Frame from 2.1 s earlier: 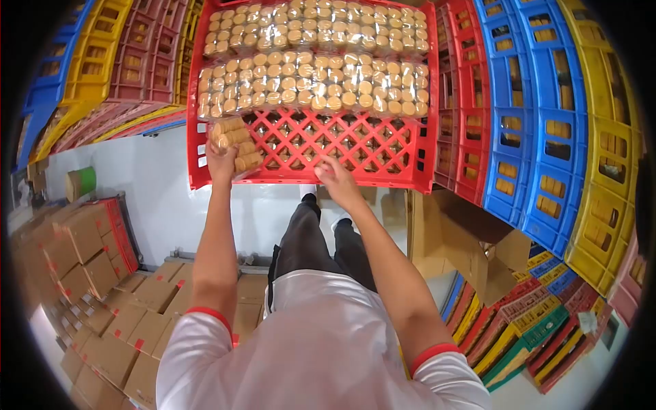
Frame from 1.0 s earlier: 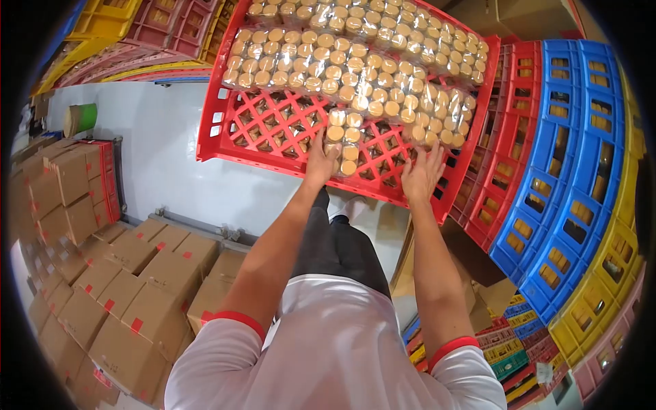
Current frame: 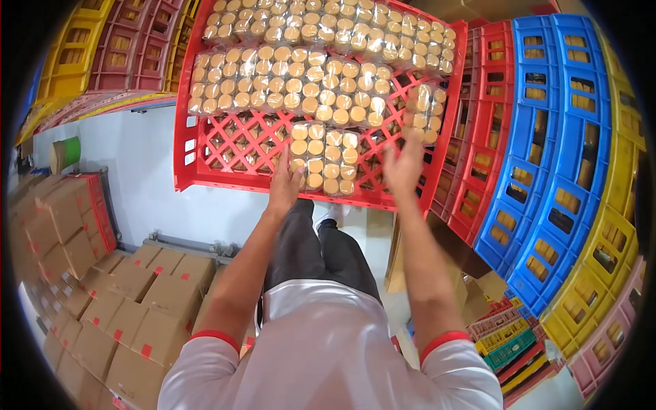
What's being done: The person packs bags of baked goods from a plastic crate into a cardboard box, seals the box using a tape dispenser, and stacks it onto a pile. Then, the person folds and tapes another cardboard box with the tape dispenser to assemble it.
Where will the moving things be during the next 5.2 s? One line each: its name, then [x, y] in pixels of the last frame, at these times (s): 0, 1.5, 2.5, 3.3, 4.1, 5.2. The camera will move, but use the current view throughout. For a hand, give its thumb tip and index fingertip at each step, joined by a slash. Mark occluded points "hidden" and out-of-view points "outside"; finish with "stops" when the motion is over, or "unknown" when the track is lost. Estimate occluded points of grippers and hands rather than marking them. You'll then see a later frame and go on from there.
clear bag of round biscuits: [306, 156] [311, 159] [321, 161] [493, 358] [489, 287] hidden
clear bag of round biscuits: [340, 162] [340, 162] [348, 167] [491, 347] [478, 288] hidden
clear bag of round biscuits: [425, 113] [391, 164] [374, 173] [490, 338] [464, 288] hidden
brown cardboard box: [455, 272] [455, 272] [455, 272] [455, 272] [455, 272] [472, 277]
left hand: [301, 168]/[286, 145] [395, 177]/[384, 140] [332, 167]/[310, 140] [467, 350]/[492, 338] [487, 281]/[495, 262] [473, 295]/[488, 284]
right hand: [387, 145]/[412, 130] [396, 179]/[406, 159] [376, 167]/[392, 158] [474, 354]/[484, 349] [473, 296]/[475, 293] [508, 306]/[510, 302]

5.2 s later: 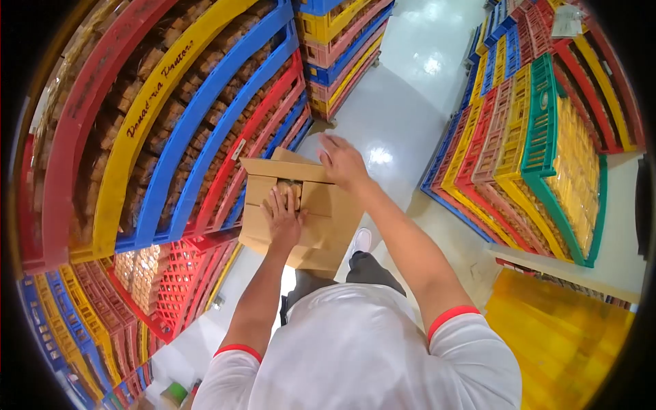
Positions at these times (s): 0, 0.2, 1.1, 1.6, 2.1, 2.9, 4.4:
brown cardboard box: [289, 203] [282, 215] [286, 219] [270, 221] [282, 217] [283, 215] [278, 221]
blue tape dispenser with red tape: hidden hidden hidden hidden [231, 93] [299, 163] [238, 208]
left hand: [304, 211]/[287, 189] [285, 204]/[259, 196] [268, 207]/[237, 195] [263, 208]/[240, 198] [261, 206]/[238, 196] [260, 203]/[236, 196] [241, 197]/[238, 201]
right hand: [318, 160]/[319, 151] [310, 209]/[312, 195] unknown

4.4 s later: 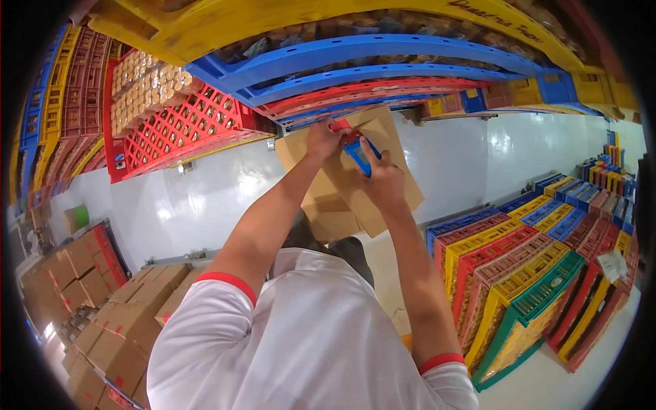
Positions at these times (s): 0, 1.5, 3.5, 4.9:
brown cardboard box: [351, 176] [381, 189] [369, 185] [310, 297]
blue tape dispenser with red tape: [357, 148] [413, 247] hidden hidden
left hand: [349, 129]/[337, 127] [391, 229]/[411, 217] [361, 139]/[357, 131] [287, 325]/[278, 315]
right hand: [362, 168]/[364, 136] [409, 241]/[407, 230] unknown

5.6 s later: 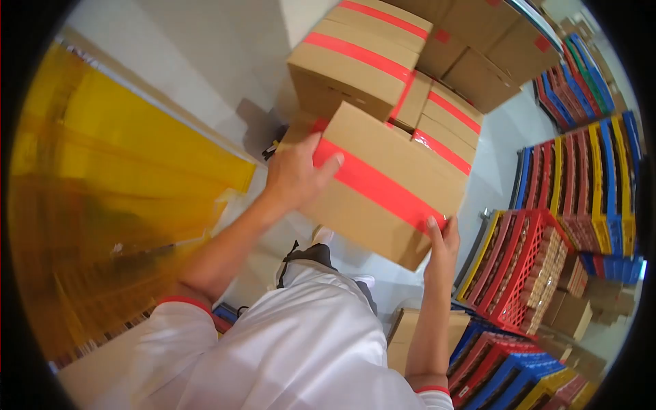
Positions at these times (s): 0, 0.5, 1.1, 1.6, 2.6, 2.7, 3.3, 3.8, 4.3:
brown cardboard box: [379, 187] [329, 132] [320, 127] [330, 124] [338, 122] [338, 122] [344, 136] stops
left hand: [339, 159]/[326, 140] [271, 143]/[277, 134] [274, 157]/[276, 148] [273, 160]/[276, 152] [281, 156]/[282, 146] [284, 156]/[285, 146] [305, 195]/[307, 198] [417, 271]/[420, 268] [428, 314]/[430, 304]
right hand: [430, 217]/[437, 205] [370, 215]/[381, 190] [343, 190]/[350, 180] [345, 197]/[365, 173] [354, 190]/[368, 170] [355, 189]/[368, 171] [351, 293]/[357, 293] [381, 345]/[382, 346] [393, 367]/[390, 368]

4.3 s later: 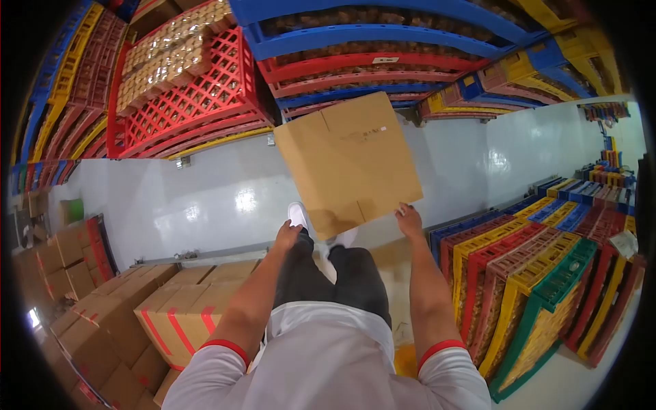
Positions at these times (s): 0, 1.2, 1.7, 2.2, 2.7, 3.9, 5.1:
plain folding cardboard box: [348, 164] [351, 160] [351, 177] [351, 174] [351, 155] [363, 155] [369, 141]
left hand: [300, 227]/[291, 220] [304, 186]/[295, 186] [306, 159]/[281, 131] [411, 166]/[407, 131] [391, 177]/[390, 151] [373, 158]/[344, 108] [366, 148]/[370, 106]
right hand: [393, 212]/[398, 205] [405, 189]/[414, 181] [438, 214]/[429, 200] [441, 177]/[421, 161] [428, 159]/[423, 143] [362, 182]/[372, 190] [371, 147]/[368, 118]

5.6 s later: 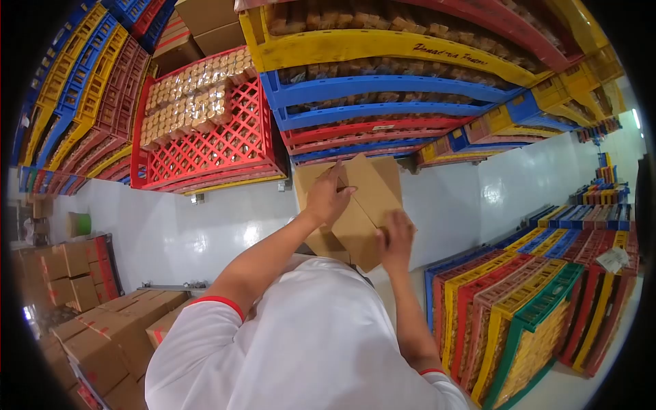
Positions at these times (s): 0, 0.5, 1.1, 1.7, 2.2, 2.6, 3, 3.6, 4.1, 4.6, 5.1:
blue tape dispenser with brown tape: hidden hidden hidden hidden [383, 213] [388, 238] [388, 234] [350, 193] [346, 192] [348, 189] [406, 260]
left hand: [352, 188]/[341, 161] [355, 195]/[337, 164] [356, 193]/[341, 165] [353, 189]/[337, 162] [352, 185]/[337, 160] [360, 189]/[347, 162] [373, 203]/[372, 218] [326, 167]/[318, 170] [327, 174]/[319, 170] [333, 192]/[334, 158] [341, 211]/[351, 175]

